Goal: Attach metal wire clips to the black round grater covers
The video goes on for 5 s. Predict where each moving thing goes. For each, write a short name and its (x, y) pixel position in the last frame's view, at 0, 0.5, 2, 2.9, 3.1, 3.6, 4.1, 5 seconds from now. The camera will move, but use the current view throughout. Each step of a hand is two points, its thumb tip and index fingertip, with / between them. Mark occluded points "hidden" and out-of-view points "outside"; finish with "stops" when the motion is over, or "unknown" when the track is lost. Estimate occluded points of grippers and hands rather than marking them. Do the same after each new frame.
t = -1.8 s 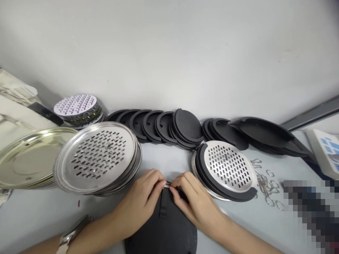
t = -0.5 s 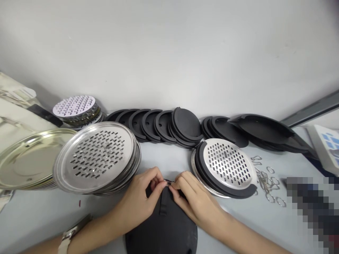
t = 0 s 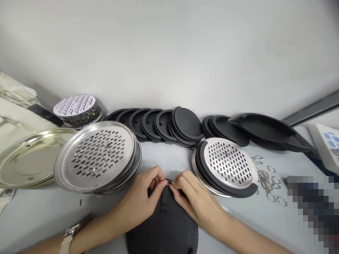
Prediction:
black round grater cover: (163, 224) (162, 225) (162, 224) (165, 217) (166, 218) (168, 223) (164, 233) (164, 235)
metal wire clip: (169, 183) (169, 182) (168, 182) (168, 173) (168, 172) (170, 177) (169, 179) (169, 181)
left hand: (164, 180)/(160, 189) (165, 180)/(160, 188) (165, 177)/(161, 187) (163, 170)/(163, 175) (160, 171)/(162, 167) (171, 208)/(168, 216) (179, 234)/(163, 224) (178, 226)/(165, 224)
right hand: (175, 187)/(177, 197) (176, 186)/(177, 196) (175, 187)/(173, 192) (174, 176)/(174, 181) (176, 177)/(175, 182) (179, 181)/(177, 186) (176, 181)/(176, 187) (176, 184)/(170, 185)

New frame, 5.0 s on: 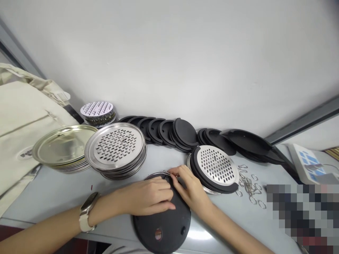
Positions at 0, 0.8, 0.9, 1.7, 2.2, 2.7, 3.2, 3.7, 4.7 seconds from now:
left hand: (173, 208)/(163, 207) (173, 206)/(165, 207) (174, 205)/(165, 207) (172, 204)/(164, 205) (172, 204)/(164, 206) (172, 203)/(163, 205) (168, 192)/(160, 199) (161, 177)/(162, 177) (160, 177)/(163, 181)
right hand: (174, 176)/(169, 176) (174, 179)/(167, 178) (174, 179)/(167, 178) (173, 180)/(165, 178) (172, 180)/(164, 172) (173, 181)/(164, 171) (173, 182)/(164, 172) (173, 181)/(165, 175) (173, 178)/(168, 179)

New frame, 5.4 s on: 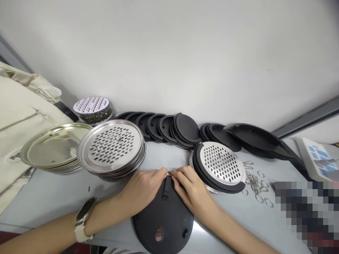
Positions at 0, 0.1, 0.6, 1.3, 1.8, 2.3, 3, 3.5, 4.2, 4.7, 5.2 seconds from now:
left hand: (163, 176)/(163, 181) (163, 175)/(163, 181) (164, 176)/(164, 182) (163, 175)/(168, 178) (164, 174)/(168, 177) (164, 175)/(168, 178) (165, 174)/(167, 180) (165, 175)/(167, 181) (166, 176)/(169, 173) (172, 171)/(168, 179) (172, 170)/(166, 176)
right hand: (174, 179)/(169, 177) (174, 180)/(169, 175) (175, 179)/(170, 173) (176, 182)/(170, 173) (177, 182)/(170, 170) (178, 181)/(171, 170) (183, 181)/(171, 169) (184, 181)/(171, 169) (180, 183)/(170, 173) (179, 182)/(172, 179) (179, 180)/(172, 178)

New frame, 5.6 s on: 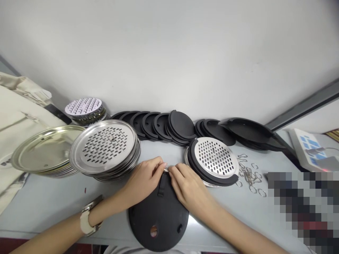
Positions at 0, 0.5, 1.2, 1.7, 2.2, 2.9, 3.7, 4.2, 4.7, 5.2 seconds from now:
left hand: (164, 164)/(159, 174) (163, 165)/(162, 172) (164, 166)/(164, 173) (164, 166)/(162, 174) (164, 168)/(161, 175) (165, 168)/(161, 175) (164, 168)/(159, 175) (164, 169)/(158, 176) (162, 169)/(158, 177) (157, 165)/(161, 167)

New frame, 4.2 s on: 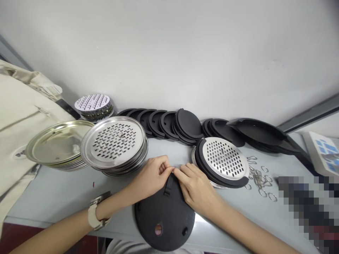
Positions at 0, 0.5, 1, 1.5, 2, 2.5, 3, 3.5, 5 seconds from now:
left hand: (171, 167)/(166, 173) (170, 167)/(166, 175) (165, 163)/(169, 164) (177, 199)/(172, 205) (173, 198)/(174, 201) (175, 198)/(174, 200) (171, 196)/(175, 198) (167, 160)/(176, 160) (168, 162)/(168, 171)

